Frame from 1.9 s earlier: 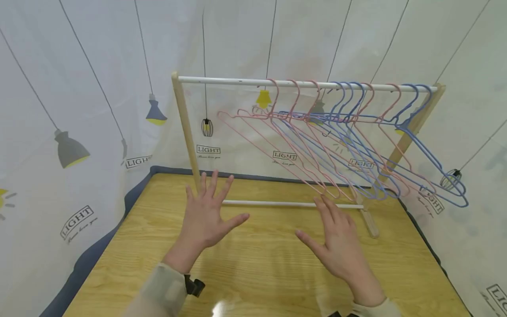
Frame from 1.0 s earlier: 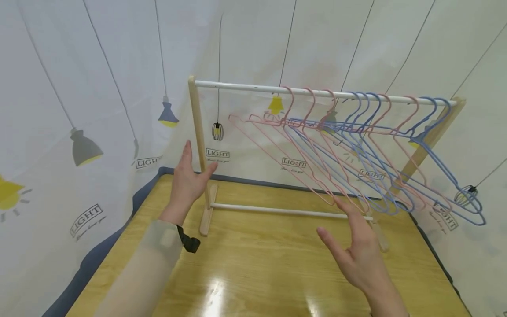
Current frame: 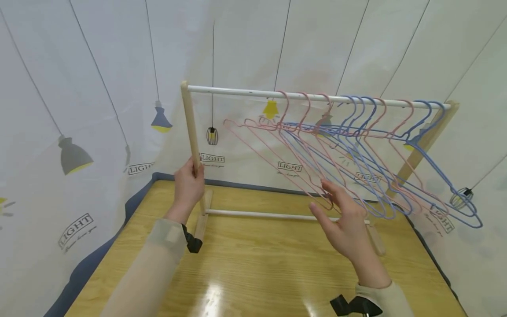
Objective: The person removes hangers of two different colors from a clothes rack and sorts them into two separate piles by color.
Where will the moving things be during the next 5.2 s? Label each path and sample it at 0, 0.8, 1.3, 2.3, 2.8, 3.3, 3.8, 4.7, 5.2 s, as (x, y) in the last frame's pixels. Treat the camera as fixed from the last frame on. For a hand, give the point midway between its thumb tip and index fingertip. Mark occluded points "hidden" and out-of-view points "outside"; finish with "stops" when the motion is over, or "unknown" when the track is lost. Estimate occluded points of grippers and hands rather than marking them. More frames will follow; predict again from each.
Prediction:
pink wire hanger: (277, 148) (280, 149) (282, 144) (291, 161) (298, 196) (285, 236) (272, 272) (254, 296) (254, 296)
right hand: (313, 192) (306, 184) (316, 177) (340, 198) (348, 227) (336, 257) (325, 282) (312, 270) (335, 221)

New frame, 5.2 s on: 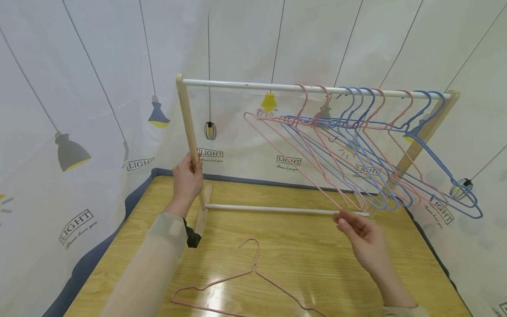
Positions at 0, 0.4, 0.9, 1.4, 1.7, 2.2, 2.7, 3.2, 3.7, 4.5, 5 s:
pink wire hanger: (295, 145) (296, 146) (290, 146) (292, 141) (301, 141) (297, 164) (285, 217) (261, 267) (255, 280) (254, 286) (254, 286)
right hand: (334, 215) (327, 195) (327, 183) (341, 174) (351, 175) (353, 200) (337, 239) (316, 272) (311, 277) (338, 235) (343, 191)

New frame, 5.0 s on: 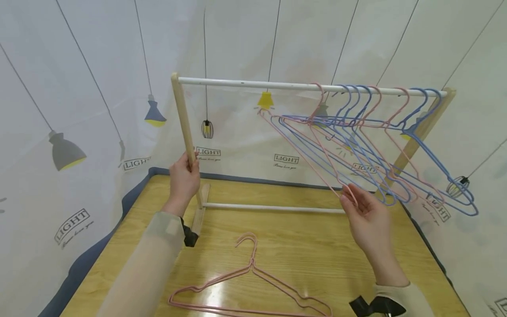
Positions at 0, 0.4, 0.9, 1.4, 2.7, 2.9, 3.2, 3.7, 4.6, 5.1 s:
pink wire hanger: (309, 145) (302, 145) (313, 134) (318, 143) (274, 226) (268, 237) (259, 258) (252, 278) stops
right hand: (340, 189) (337, 183) (353, 174) (368, 184) (324, 250) (319, 257) (312, 268) (305, 285) (356, 221) (368, 199)

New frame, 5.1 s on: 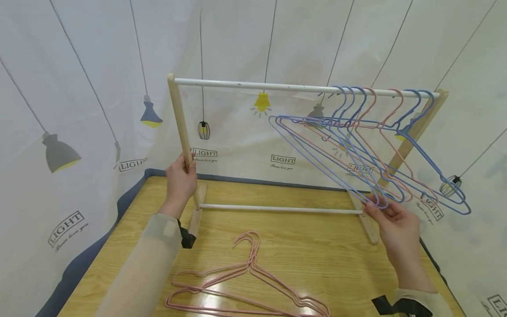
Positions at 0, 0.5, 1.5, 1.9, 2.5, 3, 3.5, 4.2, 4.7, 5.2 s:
blue wire hanger: (328, 146) (328, 147) (322, 148) (328, 147) (323, 163) (317, 210) (329, 242) (328, 261) (324, 263) (324, 263)
right hand: (364, 198) (371, 191) (366, 182) (381, 176) (386, 192) (376, 227) (388, 248) (391, 255) (391, 242) (389, 205)

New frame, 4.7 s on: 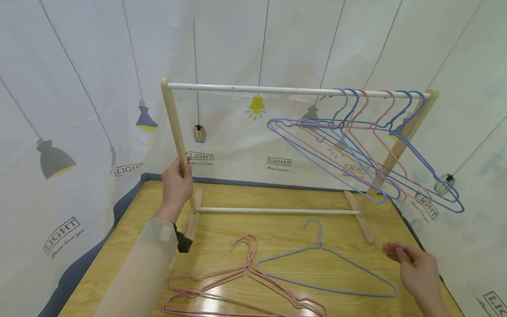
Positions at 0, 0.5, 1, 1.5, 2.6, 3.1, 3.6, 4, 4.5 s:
blue wire hanger: (329, 146) (329, 146) (328, 146) (324, 148) (321, 136) (308, 154) (309, 205) (320, 230) (328, 251)
right hand: (386, 242) (384, 205) (364, 184) (368, 181) (373, 170) (361, 185) (362, 225) (374, 246) (386, 263)

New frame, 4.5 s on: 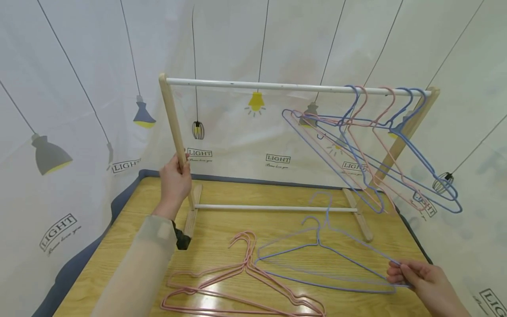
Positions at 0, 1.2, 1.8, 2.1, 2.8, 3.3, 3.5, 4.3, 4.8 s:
blue wire hanger: (326, 248) (315, 265) stops
blue wire hanger: (338, 144) (338, 144) (338, 144) (338, 144) (335, 144) (327, 141) (329, 142) (332, 141) (346, 134)
right hand: (384, 260) (379, 259) (394, 213) (387, 199) (388, 191) (364, 191) (357, 189) (370, 176) (392, 176)

